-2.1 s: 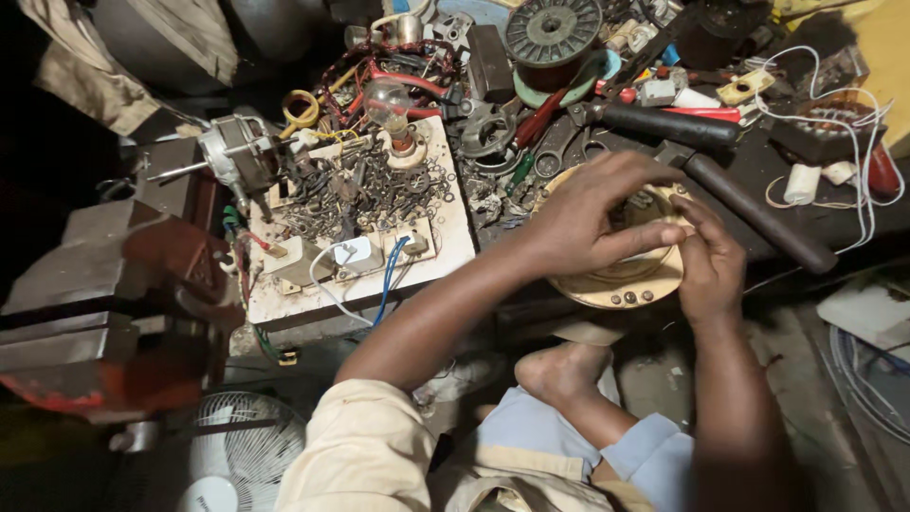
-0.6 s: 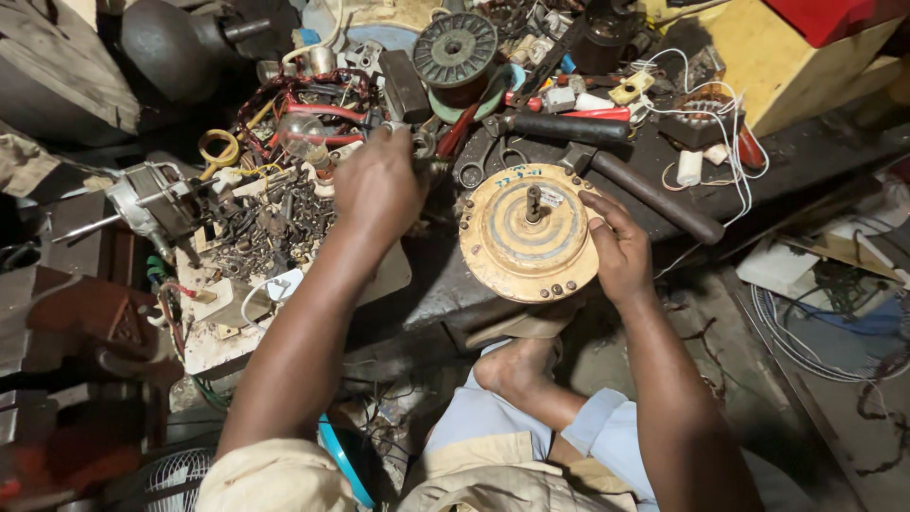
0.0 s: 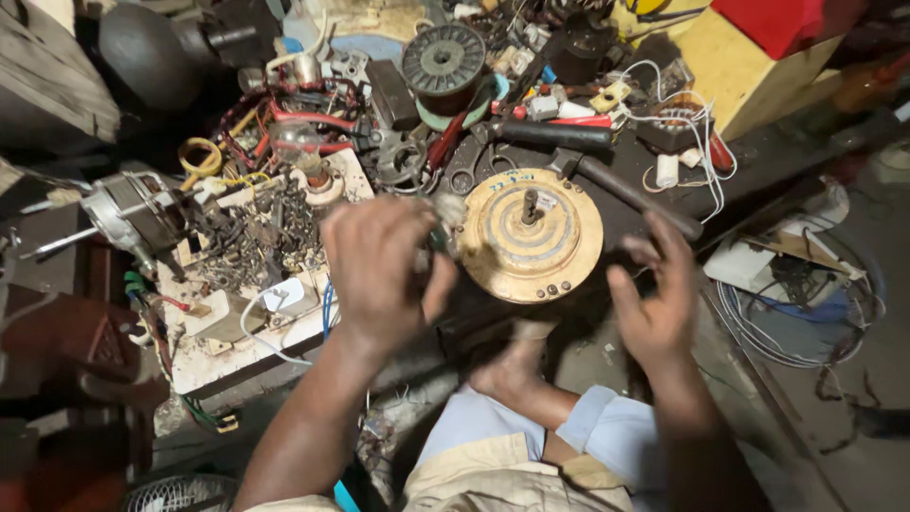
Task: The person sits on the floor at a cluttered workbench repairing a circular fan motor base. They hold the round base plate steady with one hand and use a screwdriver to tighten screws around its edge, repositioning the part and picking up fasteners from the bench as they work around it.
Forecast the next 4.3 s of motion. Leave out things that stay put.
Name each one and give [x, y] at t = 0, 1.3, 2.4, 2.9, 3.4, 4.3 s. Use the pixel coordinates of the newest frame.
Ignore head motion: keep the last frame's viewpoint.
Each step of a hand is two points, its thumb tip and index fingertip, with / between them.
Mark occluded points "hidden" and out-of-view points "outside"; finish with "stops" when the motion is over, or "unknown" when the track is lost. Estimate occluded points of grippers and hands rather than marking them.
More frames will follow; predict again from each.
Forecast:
green-handled screwdriver: [434, 242] [515, 362] [621, 306] [589, 284] stops
small dirty rag: [448, 210] [655, 311] hidden hidden hidden hidden
left hand: [446, 251]/[426, 221] [531, 379]/[507, 346] [535, 335]/[495, 273] [547, 310]/[493, 241] stops
right hand: [610, 276]/[651, 224] [656, 296]/[666, 288] [637, 318]/[662, 286] [614, 285]/[613, 258] [610, 282]/[605, 254] [558, 276]/[571, 231]

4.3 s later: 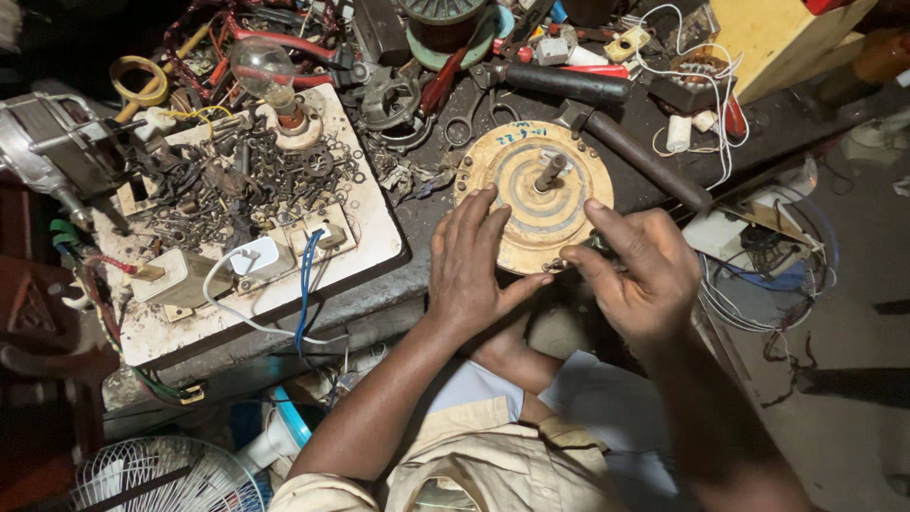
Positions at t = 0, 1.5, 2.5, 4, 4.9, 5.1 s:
green-handled screwdriver: [597, 250] [631, 250] [618, 250] stops
right hand: [570, 245]/[593, 196] [637, 254]/[686, 200] [631, 256]/[652, 206] [607, 253]/[645, 209] [626, 249]/[652, 205] [624, 248]/[650, 203]

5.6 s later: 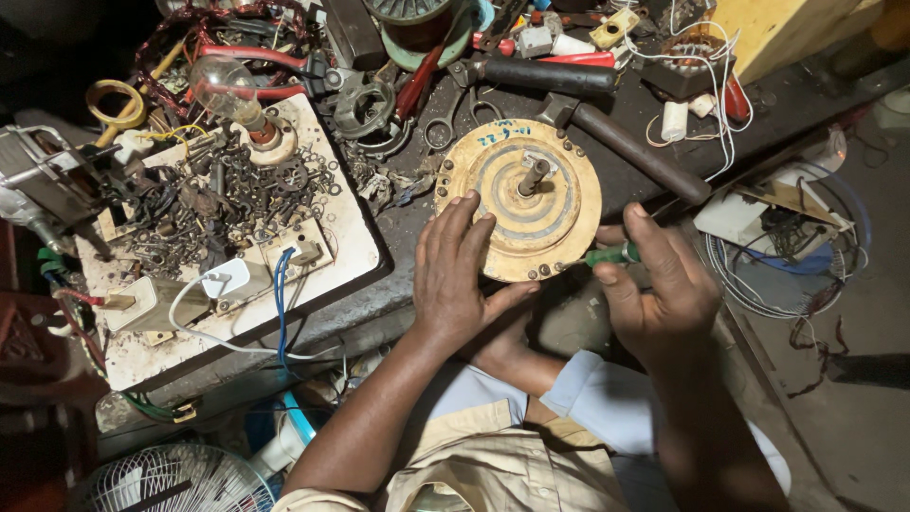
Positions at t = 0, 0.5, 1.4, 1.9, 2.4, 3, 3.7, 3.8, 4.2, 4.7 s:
round cream fan motor with shaft: [519, 201] [520, 200] [524, 203] [529, 206] [528, 208] [514, 214] [499, 196] [498, 193] stops
green-handled screwdriver: [599, 257] [598, 255] [645, 315] [643, 316] [648, 324] [649, 330] [590, 282] [574, 269] [591, 258] [577, 259]
left hand: [535, 288]/[485, 213] [534, 288]/[487, 214] [535, 280]/[487, 210] [522, 285]/[480, 208] [501, 268]/[449, 196] [496, 300]/[480, 257] [523, 274]/[496, 248] stops
right hand: [597, 260]/[629, 208] [601, 252]/[627, 209] [669, 293]/[684, 272] [666, 292]/[673, 274] [673, 298]/[680, 279] [672, 309]/[687, 283] [614, 287]/[655, 237] [596, 274]/[632, 224] [610, 267]/[654, 225] [586, 265]/[622, 223]

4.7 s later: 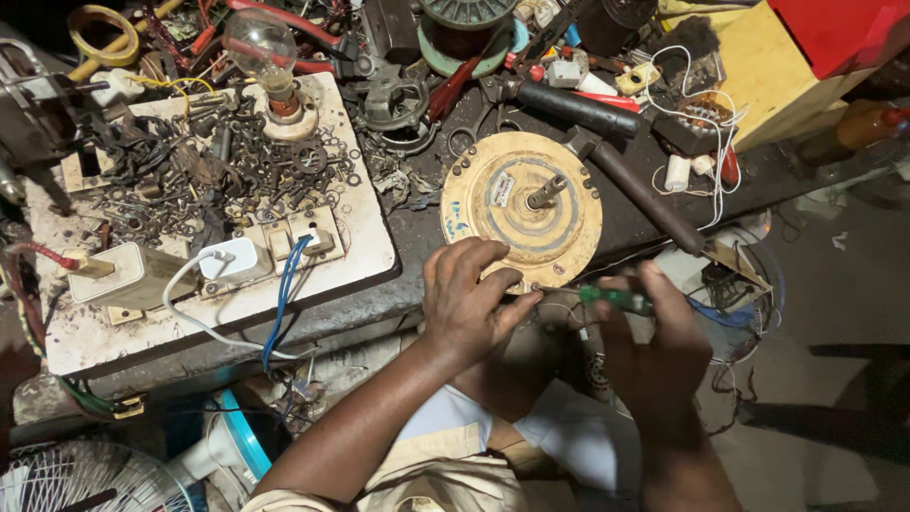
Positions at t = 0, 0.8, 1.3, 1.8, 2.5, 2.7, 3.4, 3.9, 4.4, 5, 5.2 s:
green-handled screwdriver: [594, 294] [580, 291] [584, 293] [577, 291] [580, 290] [576, 291] [577, 299] [581, 302] [575, 299] [617, 336] [602, 363]
left hand: [537, 299]/[515, 274] [535, 301]/[514, 275] [535, 301]/[514, 275] [533, 301]/[513, 277] [533, 301]/[513, 275] [533, 301]/[512, 277] [528, 301]/[510, 278] [527, 303]/[509, 280] [529, 305]/[509, 274] [498, 301]/[502, 270] [502, 301]/[498, 271]
right hand: [601, 301]/[645, 266] [592, 293]/[614, 257] [582, 285]/[612, 248] [595, 294]/[614, 255] [581, 290]/[610, 253] [591, 292]/[609, 259] [566, 306]/[600, 267] [572, 307]/[600, 268] [568, 301]/[596, 263] [651, 331]/[665, 306] [630, 346]/[633, 332]

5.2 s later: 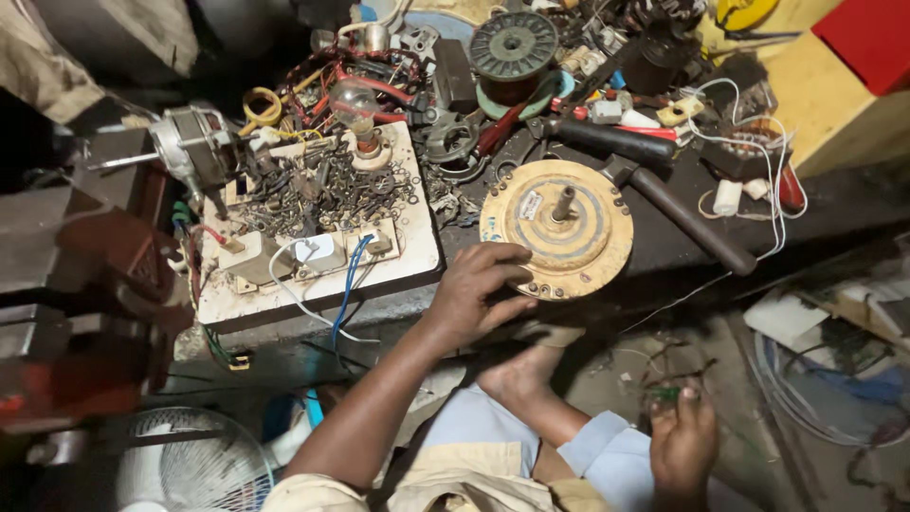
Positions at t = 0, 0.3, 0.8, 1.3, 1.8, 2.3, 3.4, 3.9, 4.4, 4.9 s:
round cream fan motor with shaft: [556, 229] [560, 230] [560, 233] [556, 246] [534, 275] [536, 253] [542, 242] [547, 232] stops
green-handled screwdriver: [654, 394] [638, 380] [644, 385] [668, 437] outside [608, 475] [584, 378] [560, 293] [564, 287] [557, 285]
left hand: [529, 305]/[526, 277] [534, 300]/[526, 278] [532, 298]/[528, 282] [536, 302]/[532, 284] [534, 322]/[529, 305] [527, 309]/[527, 292] [529, 305]/[521, 287] [526, 300]/[520, 281] [526, 305]/[527, 282] [524, 305]/[528, 285]
right hand: [684, 377]/[690, 365] [667, 362]/[675, 345] [675, 365]/[683, 348] [706, 421]/[712, 399] outside [642, 461]/[652, 428] [600, 379]/[617, 348] [575, 296]/[590, 259] [584, 293]/[596, 250] [578, 292]/[582, 248]

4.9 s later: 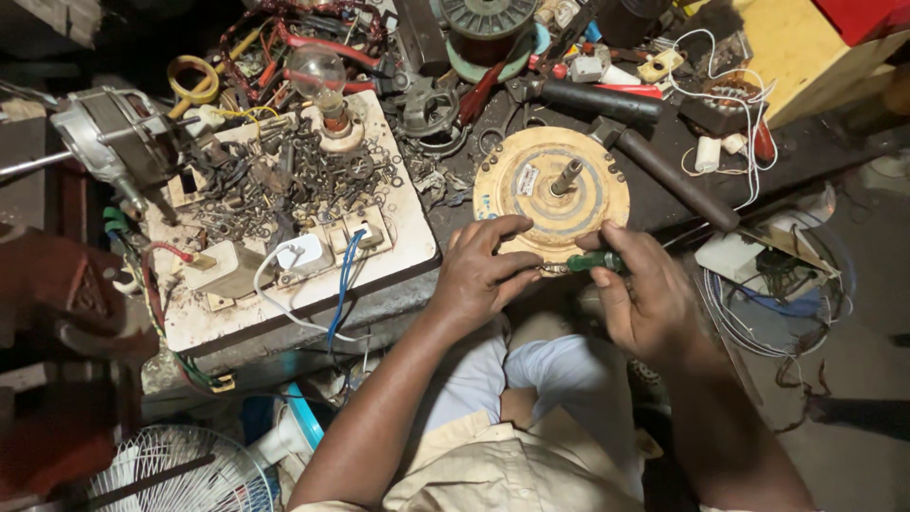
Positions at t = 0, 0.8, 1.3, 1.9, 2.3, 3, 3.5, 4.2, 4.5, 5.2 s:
green-handled screwdriver: [582, 263] [567, 247] [567, 253] [570, 258] [568, 255] [562, 259] [579, 256] [647, 326] [653, 330] [635, 330]
left hand: [534, 281]/[537, 260] [533, 281]/[533, 260] [535, 281]/[534, 260] [534, 282]/[532, 262] [535, 282]/[533, 263] [532, 282]/[530, 263] [530, 277]/[530, 260] [566, 284]/[563, 270] [544, 279]/[541, 261] [499, 248]/[495, 230]
right hand: [601, 267]/[610, 225] [573, 250]/[585, 204] [580, 257]/[589, 224] [581, 245]/[599, 218] [571, 251]/[593, 220] [574, 261]/[586, 229] [565, 253]/[585, 224] [675, 331]/[700, 305] [676, 334]/[702, 310] [657, 333]/[680, 308]

